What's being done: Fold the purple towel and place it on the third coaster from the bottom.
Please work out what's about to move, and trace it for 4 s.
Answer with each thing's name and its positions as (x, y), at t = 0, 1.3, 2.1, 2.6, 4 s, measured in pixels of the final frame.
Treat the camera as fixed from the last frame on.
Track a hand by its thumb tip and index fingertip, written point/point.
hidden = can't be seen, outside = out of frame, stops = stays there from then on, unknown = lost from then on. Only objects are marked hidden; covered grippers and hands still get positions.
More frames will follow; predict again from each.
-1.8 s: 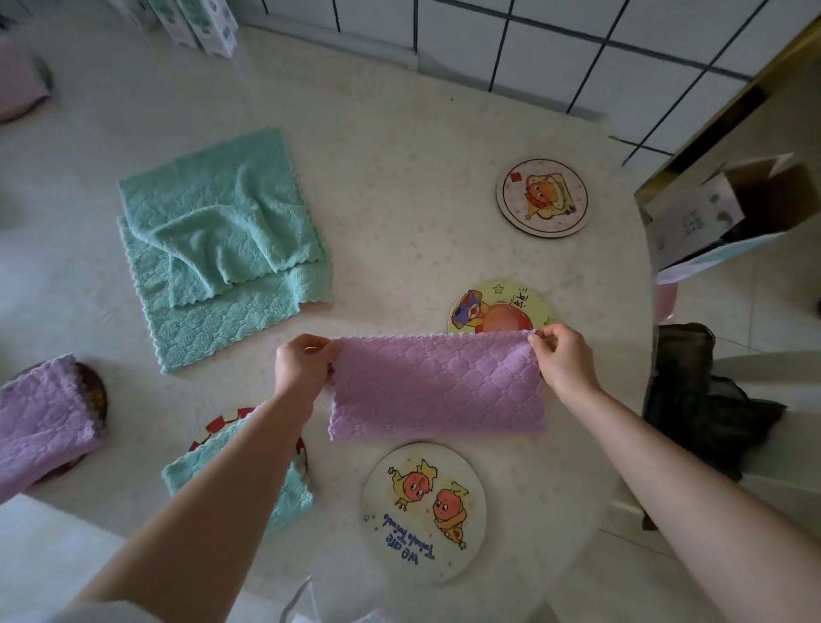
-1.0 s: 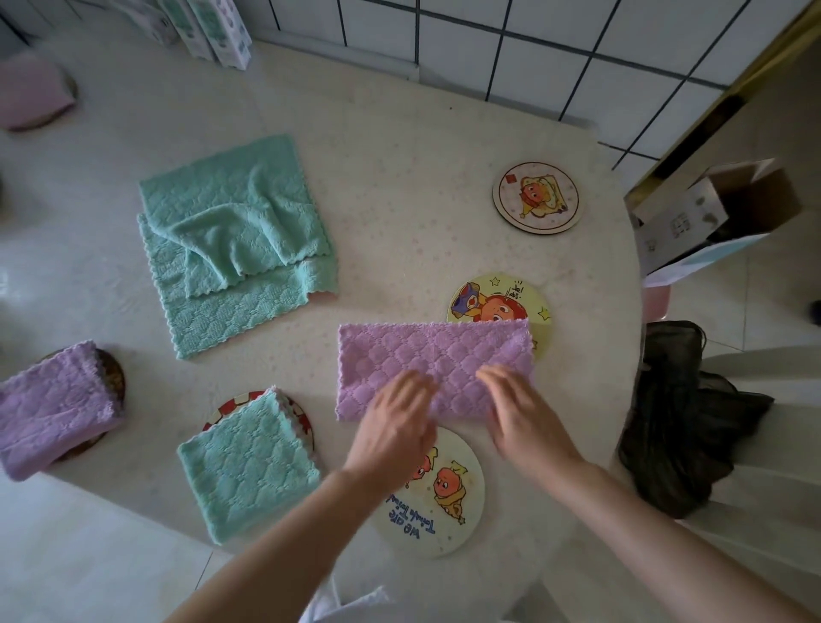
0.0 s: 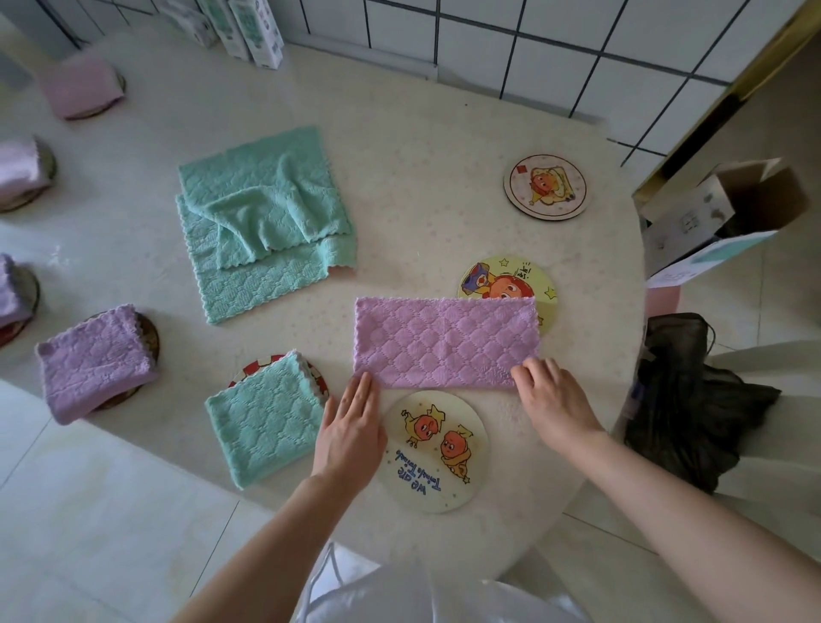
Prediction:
purple towel: (445, 343) (450, 424) (418, 387) (416, 387) (430, 422)
left hand: (379, 422)/(372, 374) (458, 483)/(475, 457) (393, 404)/(401, 414) (381, 391)/(389, 409) (373, 411)/(365, 401)
right hand: (555, 420)/(530, 391) (525, 427)/(472, 396) (458, 389)/(490, 393) (459, 378)/(482, 383) (488, 412)/(491, 410)

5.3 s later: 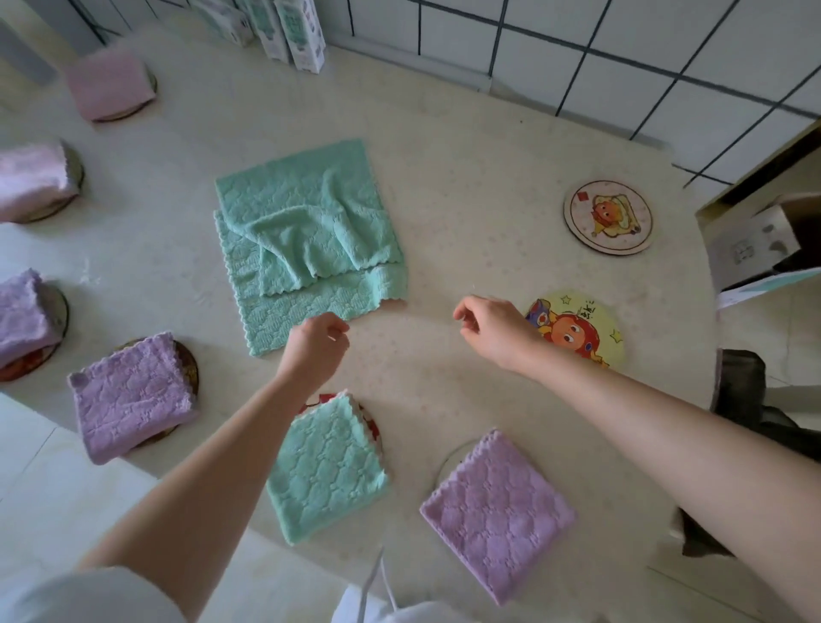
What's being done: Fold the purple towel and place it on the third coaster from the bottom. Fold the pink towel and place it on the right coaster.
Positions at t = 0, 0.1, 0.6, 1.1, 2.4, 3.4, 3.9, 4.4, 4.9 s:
pink and mint two-sided towel: (305, 214) (305, 214) (307, 216) (302, 208) (497, 292) (517, 343) (495, 330) (492, 329) (501, 324)
left hand: (339, 335)/(346, 329) (326, 318)/(331, 308) (311, 292)/(309, 259) (282, 274)/(287, 244) (435, 362)/(440, 331) (450, 389)/(446, 380) (408, 346)/(418, 352) (405, 337)/(404, 344) (525, 386)/(500, 356)
right hand: (467, 325)/(459, 317) (442, 308)/(436, 298) (394, 267)/(377, 250) (383, 190)/(377, 196) (638, 275)/(623, 265) (599, 290)/(595, 284) (551, 260)/(550, 259) (540, 252)/(550, 254) (567, 328)/(537, 303)

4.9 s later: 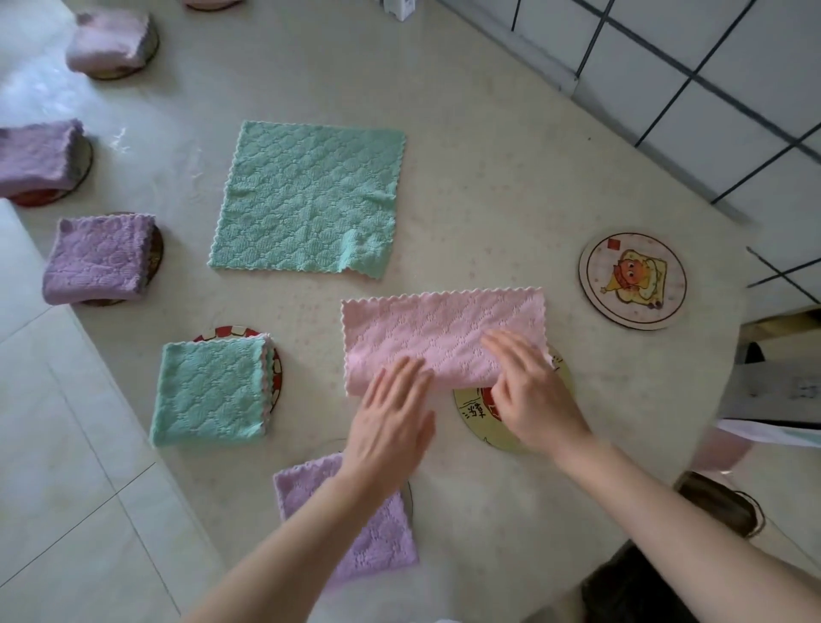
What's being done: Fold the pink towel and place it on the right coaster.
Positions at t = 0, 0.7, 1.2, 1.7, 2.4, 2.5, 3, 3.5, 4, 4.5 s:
pink and mint two-sided towel: (444, 338) (445, 344) (445, 346) (453, 382) (465, 440) (463, 441) (441, 398) (439, 395) (438, 387) (440, 387)
left hand: (430, 410)/(425, 370) (389, 435)/(367, 393) (392, 421)/(360, 379) (453, 444)/(445, 382) (449, 515)/(462, 481) (462, 507)/(470, 482) (414, 419)/(418, 430) (385, 392)/(383, 393) (379, 360)/(372, 369) (416, 430)/(416, 387)
right hand: (507, 373)/(489, 334) (565, 422)/(526, 378) (545, 394)/(520, 380) (520, 475)/(496, 462) (558, 464)/(501, 445) (557, 456)/(502, 440) (488, 389)/(499, 398) (469, 366)/(482, 371) (480, 354)/(495, 358) (475, 417)/(495, 385)

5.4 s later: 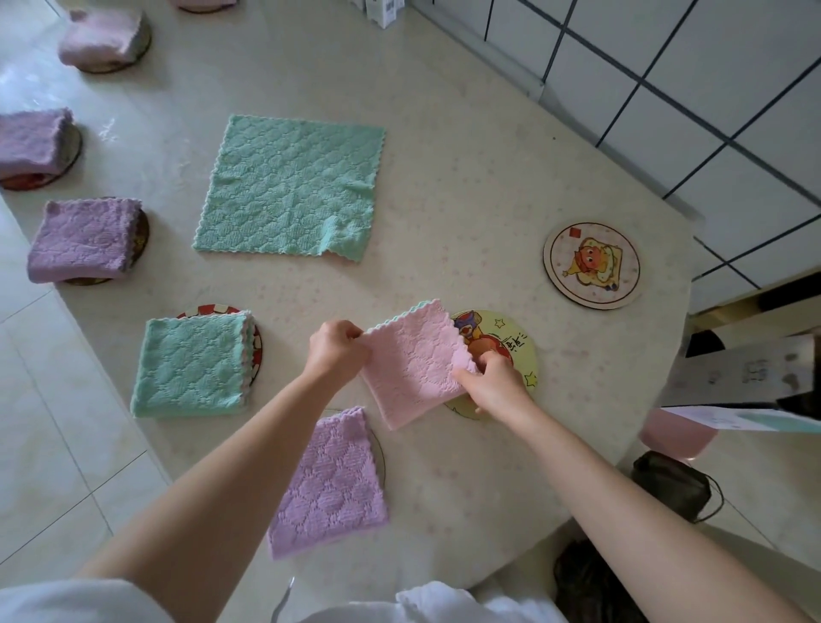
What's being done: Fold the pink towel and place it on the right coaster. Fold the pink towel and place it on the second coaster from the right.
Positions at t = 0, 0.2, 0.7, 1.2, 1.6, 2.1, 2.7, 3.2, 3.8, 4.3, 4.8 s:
pink and mint two-sided towel: (417, 364) (438, 355) (495, 366) (485, 360) (479, 357) (484, 358) (481, 362) (457, 345) stops
left hand: (360, 346)/(366, 340) (383, 339)/(388, 328) (435, 342)/(442, 334) (424, 365)/(423, 360) (423, 370)/(420, 361) (421, 349)/(423, 341) (435, 320)/(441, 317) (375, 301)/(393, 294) (243, 272)/(264, 242) (246, 260)/(251, 239) (215, 224)/(222, 225)
right hand: (456, 369)/(468, 370) (480, 368)/(485, 370) (532, 388)/(540, 396) (538, 359)/(542, 355) (536, 352)/(541, 349) (538, 369)/(542, 368) (530, 404)/(530, 408) (534, 381)/(546, 368) (354, 263)/(362, 244) (347, 241)/(344, 223) (378, 215)/(364, 208)

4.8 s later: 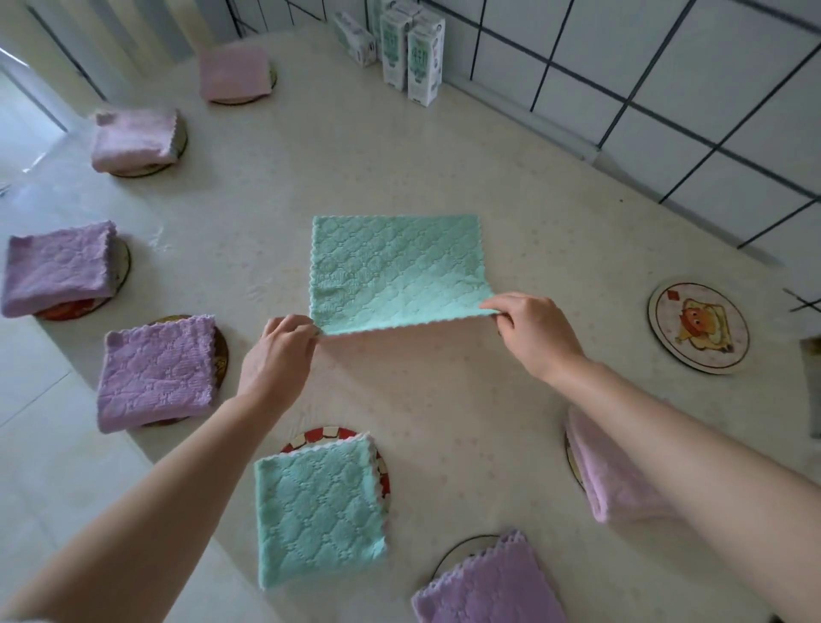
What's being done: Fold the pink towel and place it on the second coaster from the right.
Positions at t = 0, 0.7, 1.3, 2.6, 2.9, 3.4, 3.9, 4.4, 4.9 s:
pink and mint two-sided towel: (399, 274) (444, 383) (439, 368) (435, 357) (441, 353) (439, 357) (439, 355) (449, 374) (435, 414)
left hand: (314, 337)/(316, 335) (342, 410)/(346, 412) (347, 334)/(350, 350) (332, 307)/(328, 317) (393, 378)/(386, 338) (407, 439)/(387, 389) (386, 415)/(360, 375) (424, 436)/(426, 385) (454, 486)/(470, 451)
right hand: (504, 313)/(482, 304) (569, 426)/(567, 426) (530, 329)/(528, 344) (533, 312)/(537, 324) (531, 359)/(532, 329) (544, 430)/(523, 400) (546, 412)/(530, 403) (523, 462)/(519, 449) (477, 461)/(467, 462)

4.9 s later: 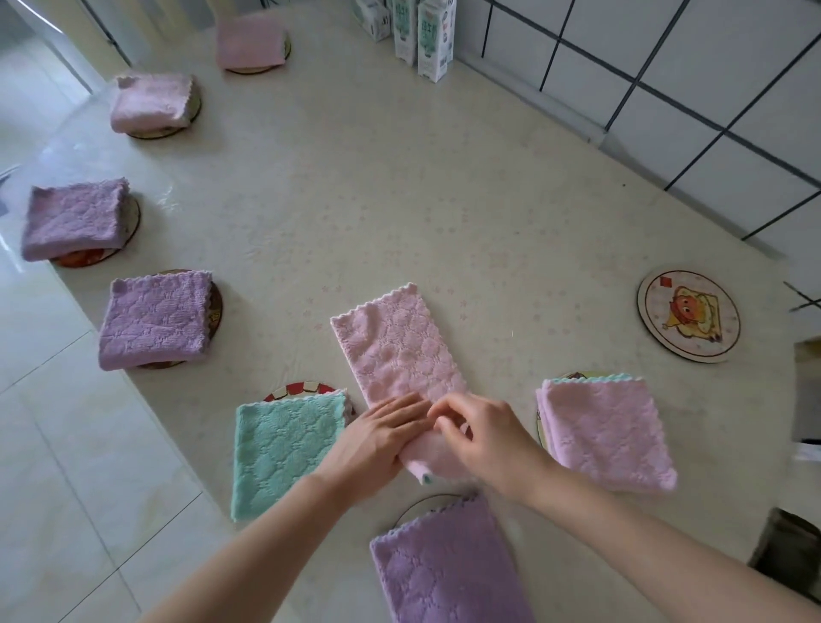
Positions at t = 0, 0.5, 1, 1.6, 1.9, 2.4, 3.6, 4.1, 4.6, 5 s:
pink and mint two-sided towel: (408, 375) (420, 391) (420, 384) (415, 374) (414, 373) (414, 369) (409, 368) (407, 371) (440, 373) (589, 345)
left hand: (421, 444)/(441, 414) (409, 410)/(411, 413) (392, 370)/(403, 404) (376, 350)/(378, 330) (363, 342)/(366, 342) (362, 324)/(365, 329) (371, 380)/(374, 338) (373, 331)/(374, 332) (386, 339)/(390, 335) (532, 315)/(527, 310)
right hand: (439, 417)/(430, 418) (500, 426)/(463, 407) (454, 356)/(460, 360) (449, 348)/(444, 338) (439, 334)/(450, 336) (438, 320)/(449, 324) (466, 412)/(447, 368) (443, 388)/(464, 384) (483, 385)/(487, 401) (650, 347)/(645, 353)

